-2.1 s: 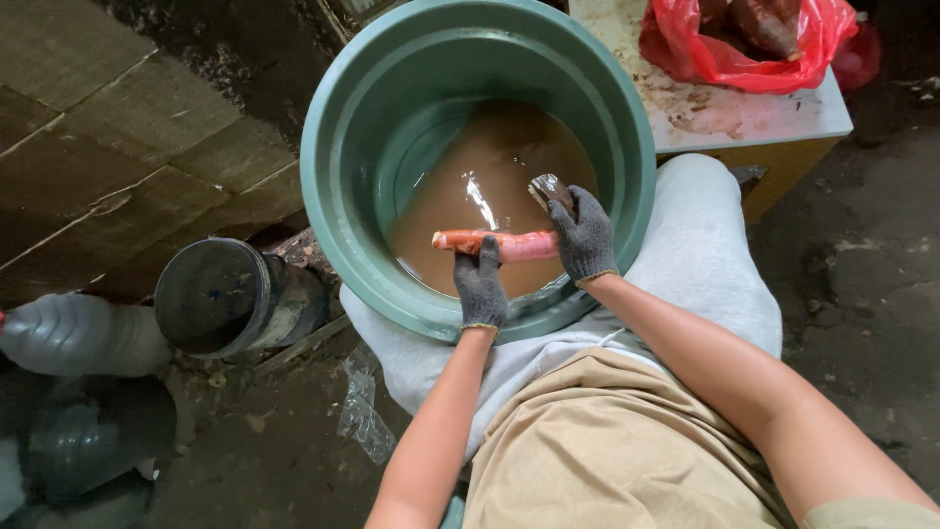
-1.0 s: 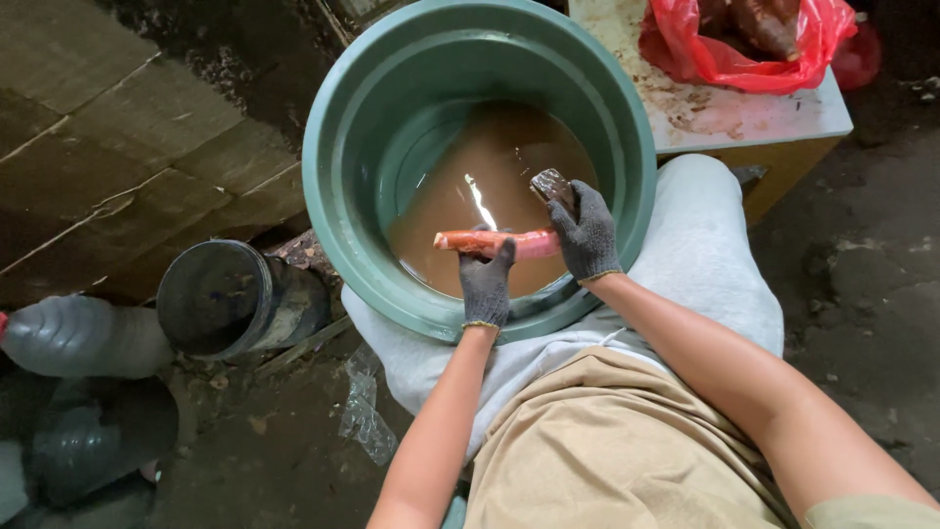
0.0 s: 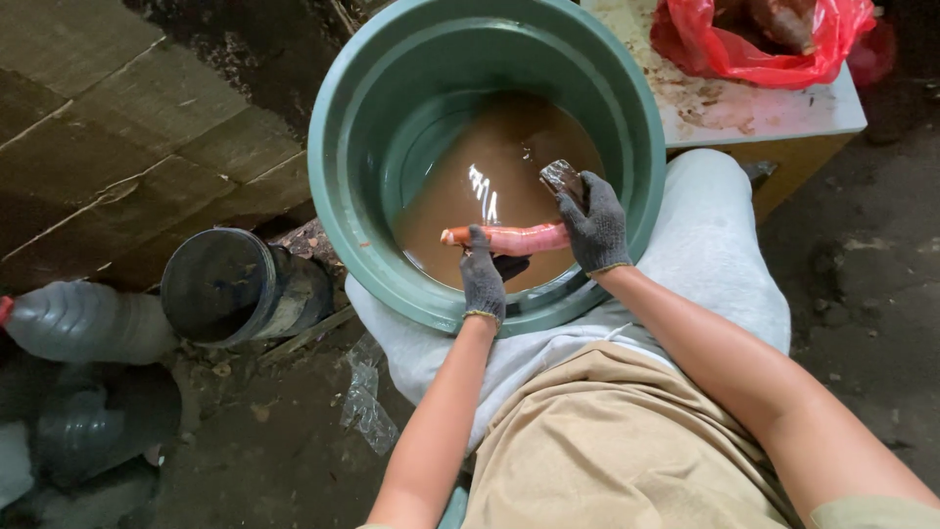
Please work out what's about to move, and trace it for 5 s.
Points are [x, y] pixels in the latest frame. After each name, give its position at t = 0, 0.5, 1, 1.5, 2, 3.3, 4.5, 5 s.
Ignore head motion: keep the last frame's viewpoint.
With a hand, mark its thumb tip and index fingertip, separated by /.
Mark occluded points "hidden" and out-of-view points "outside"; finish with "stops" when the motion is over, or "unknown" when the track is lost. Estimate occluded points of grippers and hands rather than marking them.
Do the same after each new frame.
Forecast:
long pink sweet potato: [508, 240] [514, 238] [522, 217] [536, 207] [532, 211] [504, 210] [518, 217] [540, 225]
small scrubbing brush: [564, 182] [572, 179] [563, 198] [581, 198] [577, 196] [560, 197] [567, 189] [584, 174]
left hand: [481, 222]/[498, 229] [470, 222]/[500, 230] [526, 254]/[512, 237] [508, 243]/[492, 237] [494, 233]/[492, 239] [518, 198]/[488, 193] [495, 217]/[486, 228] [547, 265]/[515, 237]
right hand: [560, 196]/[581, 174] [567, 191]/[588, 171] [551, 180]/[553, 190] [564, 192]/[582, 203] [566, 196]/[583, 204] [551, 205]/[565, 194] [557, 184]/[568, 185] [594, 170]/[594, 168]

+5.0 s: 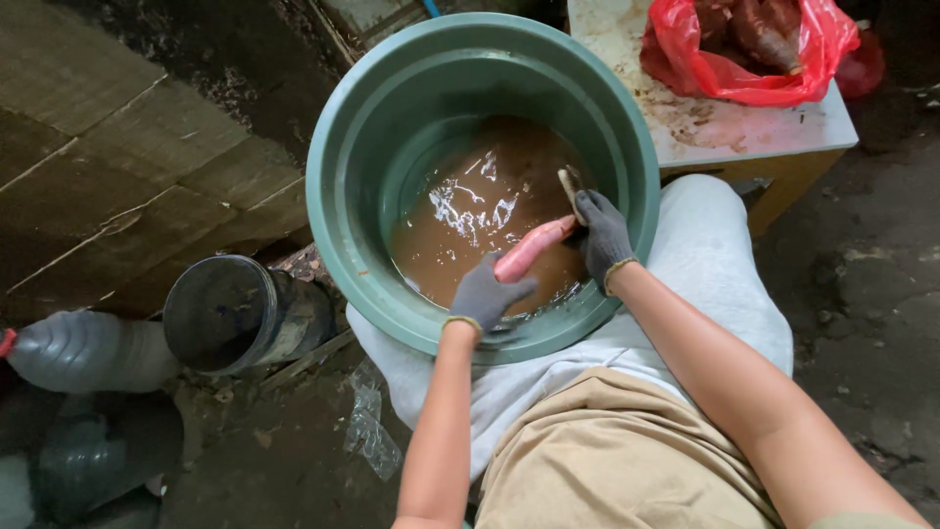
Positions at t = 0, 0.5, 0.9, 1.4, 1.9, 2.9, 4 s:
long pink sweet potato: [532, 247] [519, 245] [511, 234] [514, 252] [518, 252] [510, 260] [526, 276]
small scrubbing brush: [573, 195] [535, 229] [536, 234] [542, 217] [524, 255] [523, 245] [567, 195]
left hand: [540, 286]/[508, 260] [519, 279]/[496, 274] [514, 261]/[513, 271] [504, 261]/[531, 273] [493, 261]/[529, 268] [493, 264]/[522, 273] [535, 289]/[530, 275]
right hand: [582, 191]/[582, 189] [529, 247]/[539, 210] [531, 257]/[538, 218] [534, 235]/[549, 207] [520, 268]/[530, 241] [517, 265]/[525, 234] [558, 210]/[580, 186]

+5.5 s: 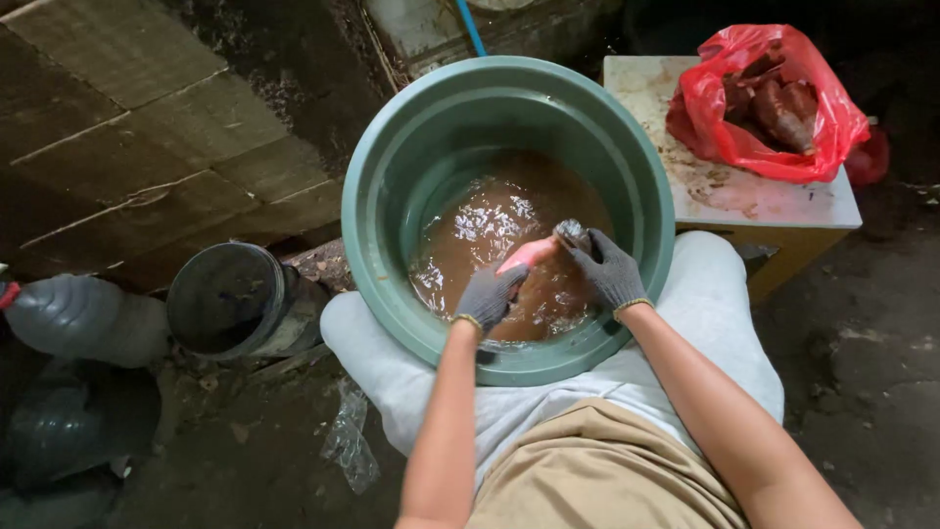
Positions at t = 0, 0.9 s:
left hand: [533, 272]/[522, 283] [525, 273]/[543, 285]

